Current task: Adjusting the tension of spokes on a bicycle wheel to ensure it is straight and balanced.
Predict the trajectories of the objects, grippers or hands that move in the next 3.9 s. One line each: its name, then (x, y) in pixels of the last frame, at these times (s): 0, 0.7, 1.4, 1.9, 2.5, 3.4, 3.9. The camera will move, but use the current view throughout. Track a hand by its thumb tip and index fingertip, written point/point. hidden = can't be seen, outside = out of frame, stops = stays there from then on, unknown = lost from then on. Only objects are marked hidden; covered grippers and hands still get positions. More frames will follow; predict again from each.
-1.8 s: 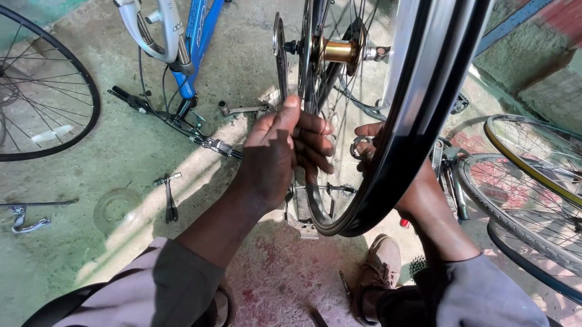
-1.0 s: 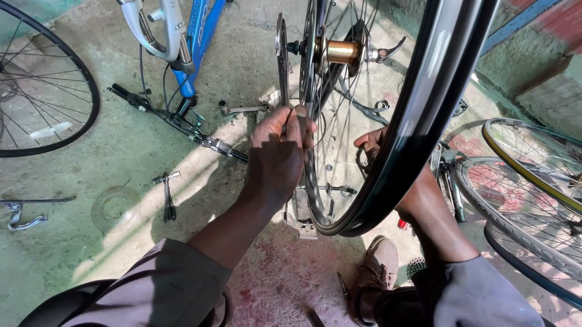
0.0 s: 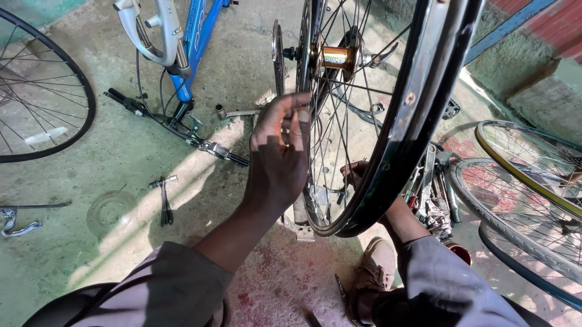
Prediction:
left hand: (298, 111)/(308, 93) (307, 126)/(313, 145) (293, 128)/(297, 139) (290, 107)/(322, 138) (291, 107)/(320, 134) (309, 132)/(319, 158) (301, 127)/(312, 143)
right hand: (342, 159)/(343, 159) (368, 143)/(364, 143) (354, 162)/(356, 159) (357, 163)/(358, 162) (358, 149)/(359, 151) (347, 147)/(348, 152) (346, 150)/(349, 153)

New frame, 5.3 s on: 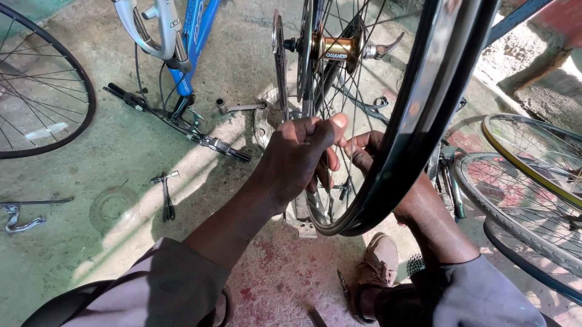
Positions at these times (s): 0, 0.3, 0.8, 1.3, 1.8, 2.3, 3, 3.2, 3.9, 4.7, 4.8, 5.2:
round metal spoke wrench: (359, 156) (358, 155) (357, 155) (359, 154) (354, 169) (341, 174) (320, 179) (320, 178) (327, 196) (352, 155) (356, 152) (367, 144)
left hand: (339, 121)/(335, 151) (325, 143)/(320, 162) (308, 139)/(316, 157) (311, 148)/(304, 151) (317, 166)/(323, 166) (321, 156)/(307, 143) (319, 158)/(310, 154) (319, 159)/(309, 156) (327, 160)/(320, 155) (316, 155)/(309, 146) (324, 154)/(312, 146) (291, 111)/(309, 151)
right hand: (345, 141)/(348, 147) (347, 143)/(350, 149) (346, 146)/(350, 149) (345, 146)/(349, 151) (347, 165)/(341, 166) (341, 169)/(336, 165) (324, 177)/(327, 166) (322, 180)/(325, 169) (326, 200)/(320, 189) (356, 150)/(363, 140) (364, 142)/(359, 138) (366, 136)/(369, 122)

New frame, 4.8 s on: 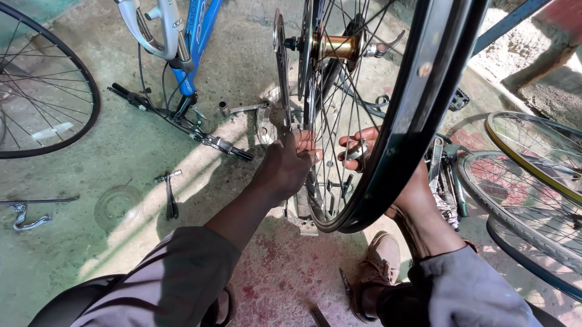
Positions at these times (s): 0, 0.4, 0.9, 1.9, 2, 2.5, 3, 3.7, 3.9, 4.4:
round metal spoke wrench: (356, 151) (366, 142) (361, 140) (360, 145) (359, 144) (360, 146) (357, 146) stops
left hand: (325, 153)/(313, 144) (290, 110)/(309, 149) (298, 118)/(304, 130) (314, 108)/(333, 126) (315, 107)/(332, 123) (308, 137)/(321, 151) (319, 133)/(321, 152) (312, 155)/(307, 156) (310, 142)/(313, 153) (297, 137)/(308, 146)
right hand: (363, 140)/(359, 136) (365, 134)/(368, 120) (367, 136)/(366, 118) (369, 127)/(358, 126) (369, 127)/(358, 125) (369, 126)/(357, 126) (366, 128)/(356, 130) stops

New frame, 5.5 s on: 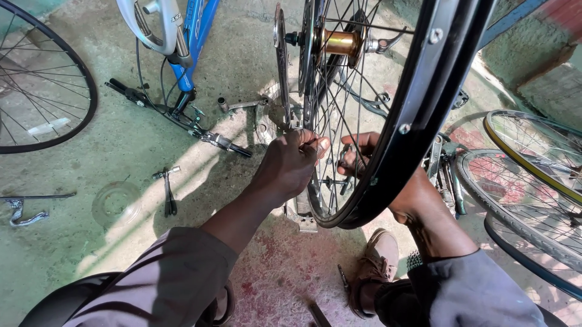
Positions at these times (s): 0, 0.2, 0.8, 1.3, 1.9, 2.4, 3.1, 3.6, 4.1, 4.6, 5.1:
round metal spoke wrench: (349, 158) (334, 177) (330, 175) (326, 173) (326, 178) (329, 184) (324, 187) (322, 186) (323, 184) (321, 180) (325, 178)
left hand: (320, 144)/(314, 156) (311, 151)/(290, 130) (319, 142)/(309, 150) (317, 142)/(315, 151) (325, 146)/(320, 154) (327, 150)/(319, 155) (326, 144)/(317, 158) (322, 145)/(309, 157) (329, 140)/(318, 158) (335, 141)/(320, 167) (326, 149)/(317, 167)
right hand: (344, 153)/(343, 142) (330, 174)/(333, 165) (334, 170)/(334, 161) (340, 173)/(341, 164) (325, 178)/(329, 169) (328, 171)/(338, 160) (312, 183)/(320, 184) (320, 180)/(328, 183) (316, 178)/(334, 184) (321, 170)/(324, 170) (328, 172)/(334, 173)

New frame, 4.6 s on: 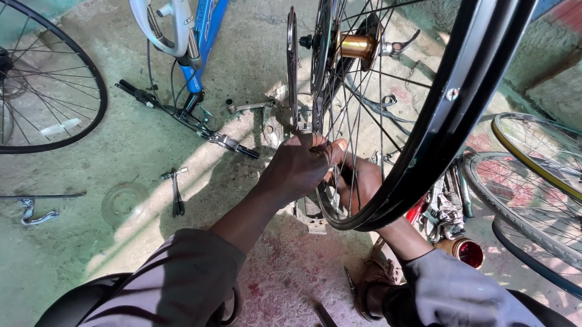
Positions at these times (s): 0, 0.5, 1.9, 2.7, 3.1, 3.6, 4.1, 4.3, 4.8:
black bicycle wheel with gold hub: (355, 46) (360, 46) (356, 49) (357, 47) (354, 43) (376, 47) (356, 45) stops
round metal spoke wrench: (331, 180) (334, 178) (338, 186) (337, 185) (378, 140) hidden hidden hidden (387, 133)
left hand: (349, 141)/(333, 166) (339, 149)/(330, 166) (348, 147)/(326, 173) (349, 152)/(333, 172) (339, 148)/(330, 166) (289, 74)/(339, 109) (302, 123)/(313, 135) (313, 129)/(319, 139) (319, 137)/(321, 141)
right hand: (331, 169)/(334, 169) (337, 171)/(343, 173) (329, 182)/(334, 182) (333, 179)/(341, 173) (389, 132)/(385, 117) (407, 125)/(406, 118) (402, 129)/(410, 118) (397, 127)/(402, 121) (401, 130)/(395, 110)

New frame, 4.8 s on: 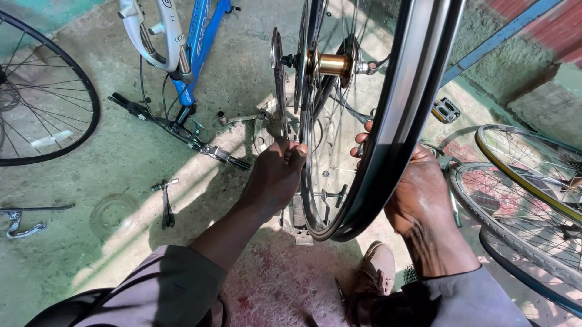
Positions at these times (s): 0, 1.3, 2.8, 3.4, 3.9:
left hand: (301, 151)/(303, 155) (303, 146)/(306, 159) (313, 135)/(326, 136) (302, 144)/(318, 154) (288, 154)/(290, 157)
right hand: (375, 146)/(370, 126) (376, 146)/(370, 124) (382, 140)/(374, 125) (363, 156)/(362, 128) (380, 139)/(364, 129)

